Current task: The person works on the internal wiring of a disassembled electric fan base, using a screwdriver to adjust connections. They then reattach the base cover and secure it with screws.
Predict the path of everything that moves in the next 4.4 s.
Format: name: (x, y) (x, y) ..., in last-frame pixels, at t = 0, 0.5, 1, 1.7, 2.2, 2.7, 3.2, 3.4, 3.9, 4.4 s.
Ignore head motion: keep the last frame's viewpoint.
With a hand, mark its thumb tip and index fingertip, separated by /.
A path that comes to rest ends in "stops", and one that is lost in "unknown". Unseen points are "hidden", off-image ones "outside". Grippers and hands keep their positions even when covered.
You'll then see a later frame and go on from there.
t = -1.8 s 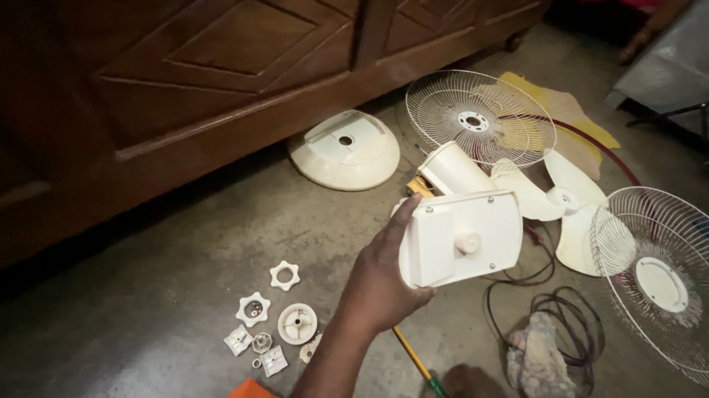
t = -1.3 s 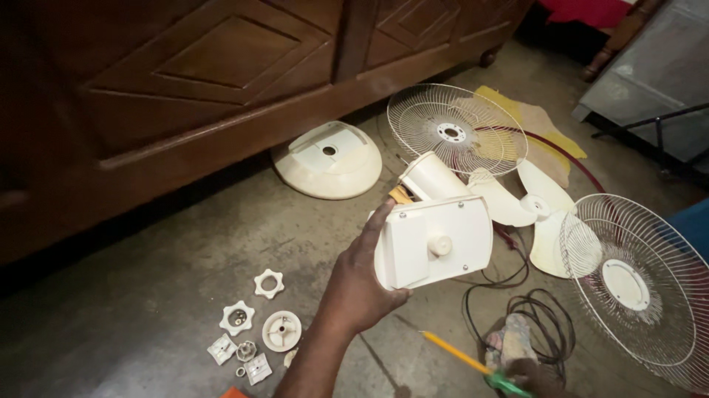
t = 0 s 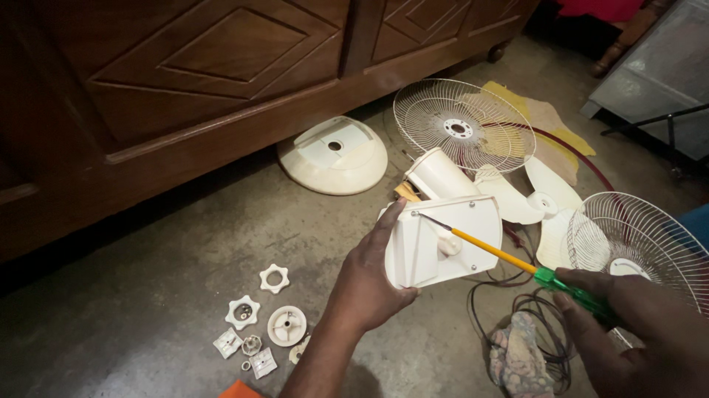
right hand: (565, 306)/(566, 277) (562, 302)/(565, 275) (563, 302)/(564, 274) (564, 299)/(565, 274) (564, 295)/(570, 271) (567, 294)/(573, 270) (569, 293)/(574, 271) (570, 293)/(574, 272) (567, 293)/(572, 270) (569, 289)/(582, 256)

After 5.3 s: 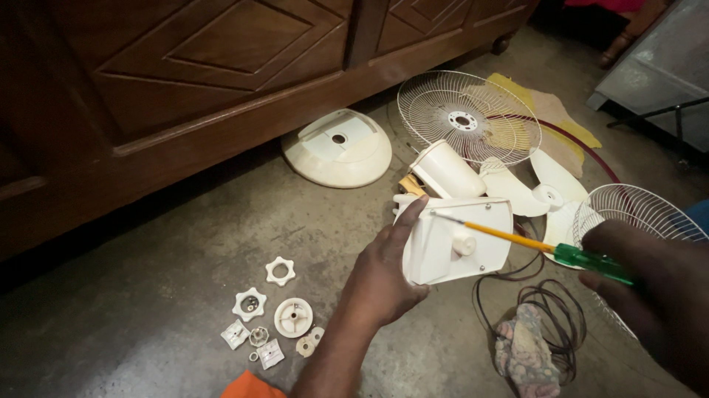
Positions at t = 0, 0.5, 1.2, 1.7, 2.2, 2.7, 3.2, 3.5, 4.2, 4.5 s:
yellow screwdriver with green handle: (537, 244) (551, 245) (549, 247) (547, 247) (546, 250) (545, 257) (548, 256) (551, 253) (544, 260) (546, 259)
right hand: (582, 277)/(586, 259) (603, 266)/(610, 255) (598, 275)/(599, 249) (592, 274)/(596, 250) (593, 273)/(592, 258) (587, 274)/(588, 275) (594, 288)/(603, 270) (601, 279)/(612, 271) (584, 294)/(603, 275) (581, 288)/(595, 266)

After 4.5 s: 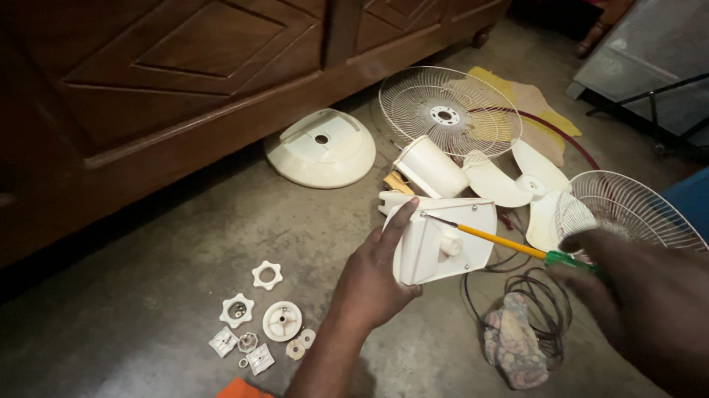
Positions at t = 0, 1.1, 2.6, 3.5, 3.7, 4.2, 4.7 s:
right hand: (560, 277)/(573, 255) (550, 295)/(582, 271) (541, 302)/(584, 263) (529, 266)/(555, 251) (560, 284)/(584, 256) (548, 269)/(566, 255) (564, 278)/(575, 262)

